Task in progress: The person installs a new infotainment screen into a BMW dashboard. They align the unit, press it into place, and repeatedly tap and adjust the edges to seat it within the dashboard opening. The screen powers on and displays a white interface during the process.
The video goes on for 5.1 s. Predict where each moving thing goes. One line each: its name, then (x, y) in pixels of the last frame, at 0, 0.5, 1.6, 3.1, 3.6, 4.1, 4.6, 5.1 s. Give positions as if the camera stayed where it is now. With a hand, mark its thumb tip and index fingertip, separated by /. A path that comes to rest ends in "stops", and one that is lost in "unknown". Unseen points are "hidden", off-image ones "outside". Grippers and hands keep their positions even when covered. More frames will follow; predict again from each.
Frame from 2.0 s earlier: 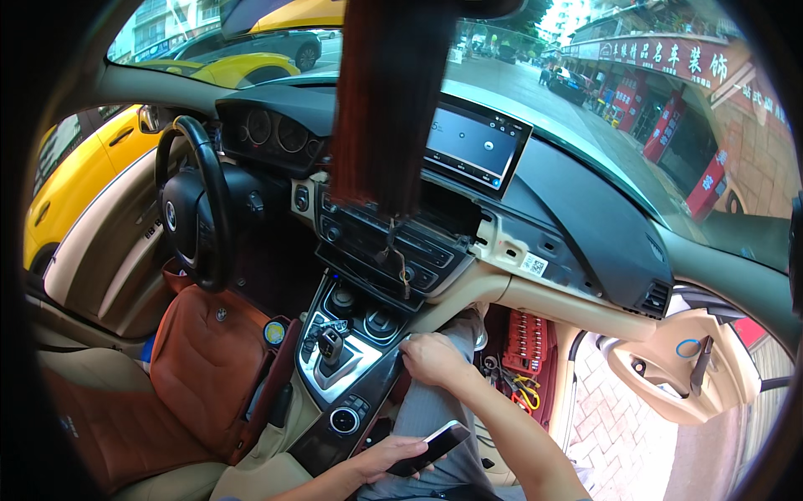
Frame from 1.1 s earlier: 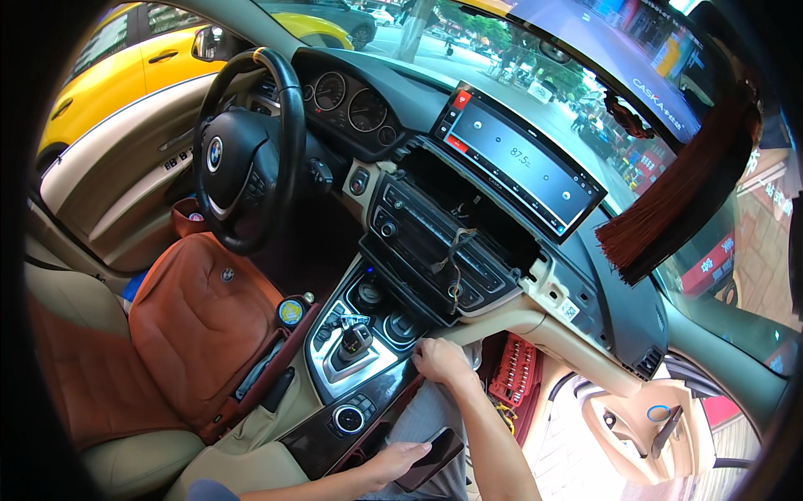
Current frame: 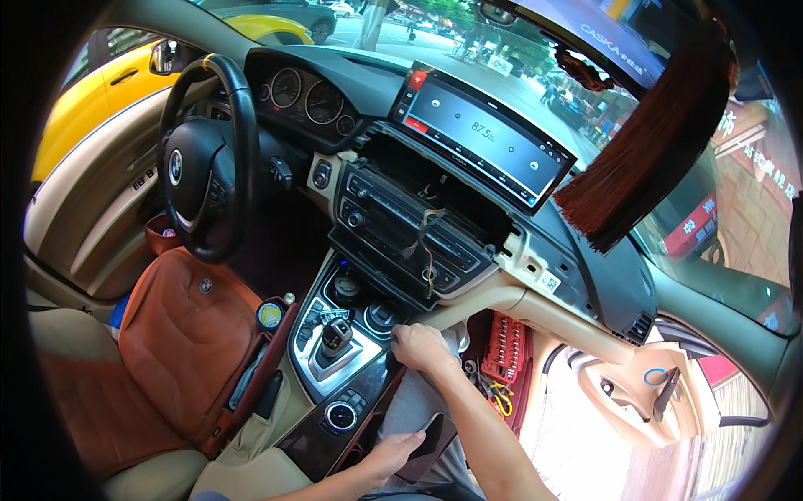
right hand: (399, 342)/(401, 342) (397, 342)/(399, 341) (396, 342)/(399, 340) (398, 343)/(400, 340) (411, 371)/(399, 355) (438, 494)/(439, 475) (361, 469)/(357, 443) (480, 69)/(487, 66)

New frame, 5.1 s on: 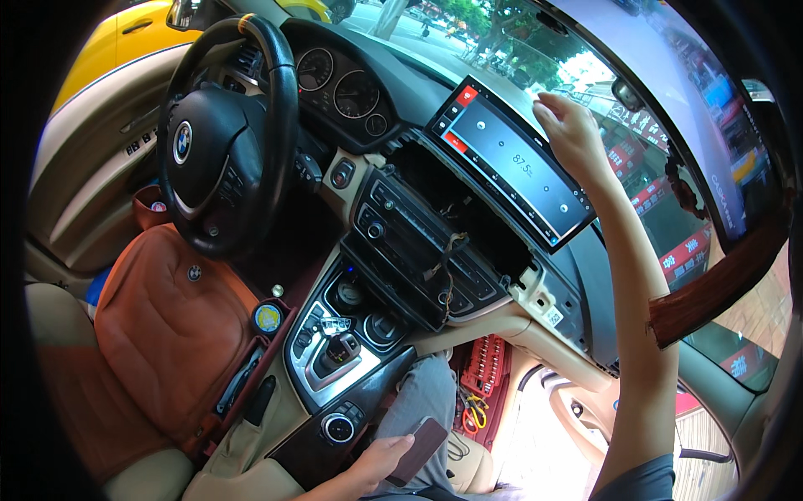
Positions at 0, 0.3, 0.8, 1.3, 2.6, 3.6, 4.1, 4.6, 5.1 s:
right hand: (536, 103)/(539, 99) (483, 79)/(486, 89) (475, 81)/(481, 87) (523, 87)/(521, 93) (411, 230)/(412, 204) (416, 241)/(415, 212) (418, 219)/(418, 203) (418, 170)/(430, 137) (419, 175)/(426, 139)

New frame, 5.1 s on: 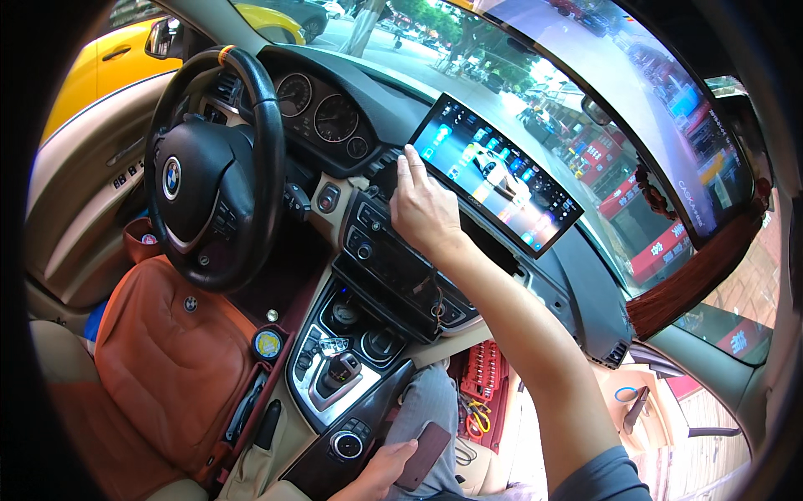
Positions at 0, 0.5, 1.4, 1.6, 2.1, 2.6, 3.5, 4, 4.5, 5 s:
right hand: (402, 194)/(407, 159) (416, 161)/(437, 132) (400, 231)/(398, 210) (398, 234)/(397, 213) (397, 234)/(395, 217) (401, 218)/(394, 202) (447, 109)/(461, 112) (446, 118)/(465, 108) (452, 116)/(464, 112) (446, 123)/(471, 103)

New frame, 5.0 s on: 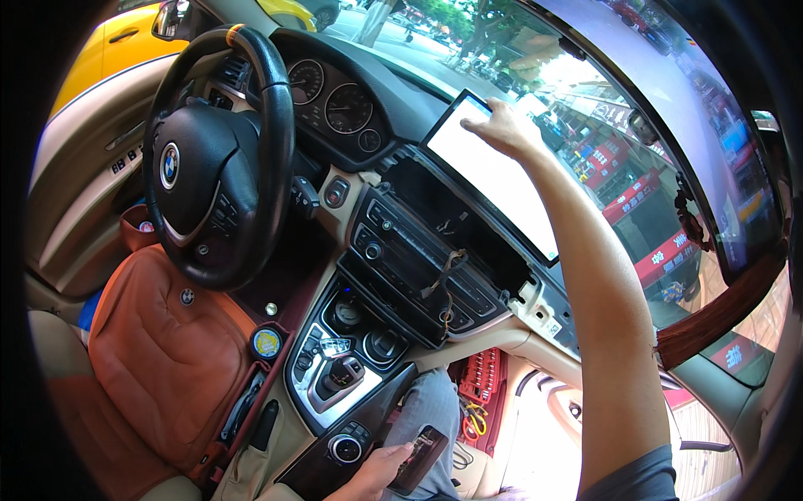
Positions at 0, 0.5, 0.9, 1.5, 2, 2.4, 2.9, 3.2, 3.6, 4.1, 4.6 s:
right hand: (464, 121)/(489, 101) (460, 123)/(491, 100) (467, 125)/(486, 102) (475, 114)/(488, 103) (473, 130)/(484, 101) (478, 131)/(482, 100) (483, 132)/(485, 101) (484, 131)/(485, 100) (476, 138)/(484, 98) (469, 122)/(487, 100) (460, 122)/(490, 105)

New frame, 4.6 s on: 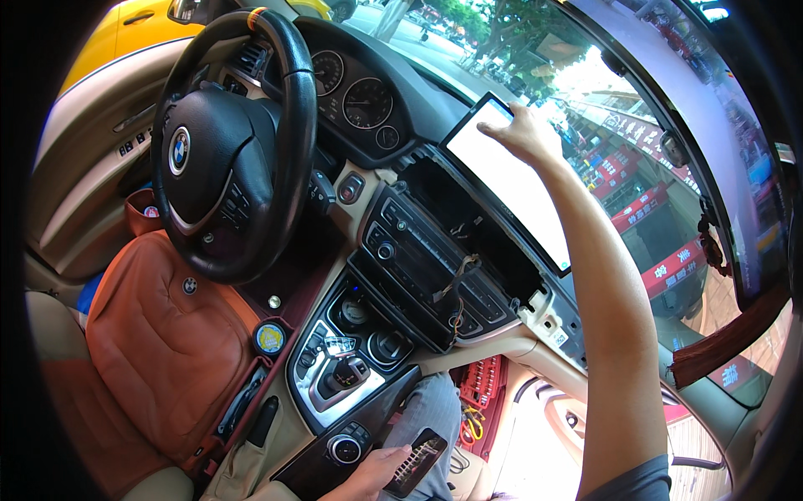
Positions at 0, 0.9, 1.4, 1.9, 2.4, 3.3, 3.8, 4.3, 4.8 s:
right hand: (480, 125)/(510, 110) (488, 111)/(503, 125) (489, 114)/(502, 120) (488, 116)/(501, 119) (494, 113)/(508, 103) (437, 236)/(443, 209) stops

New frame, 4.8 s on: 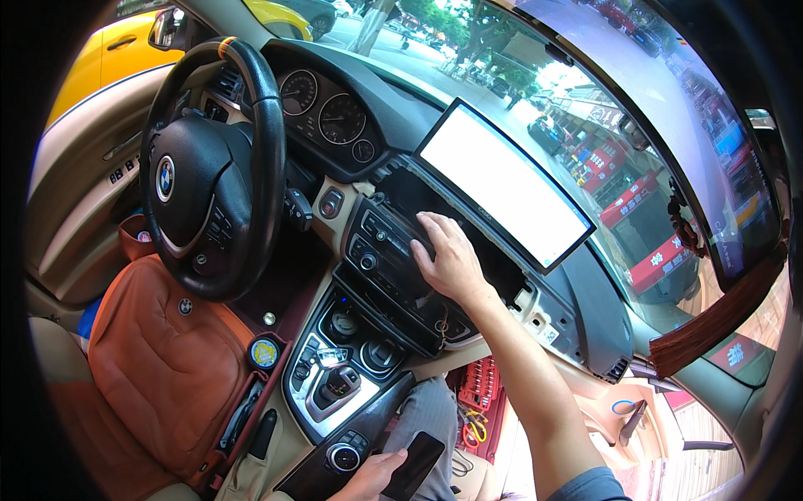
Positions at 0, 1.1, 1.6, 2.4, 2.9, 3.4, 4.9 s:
left hand: (405, 451)/(416, 463) (397, 449)/(407, 457) (397, 450)/(406, 456) (396, 448)/(407, 455) (395, 448)/(405, 454) stops
right hand: (416, 243)/(423, 216) (406, 209)/(415, 180) (408, 208)/(420, 179) (412, 209)/(422, 181) (412, 189)/(433, 153) (414, 176)/(438, 145) (414, 218)/(423, 190)

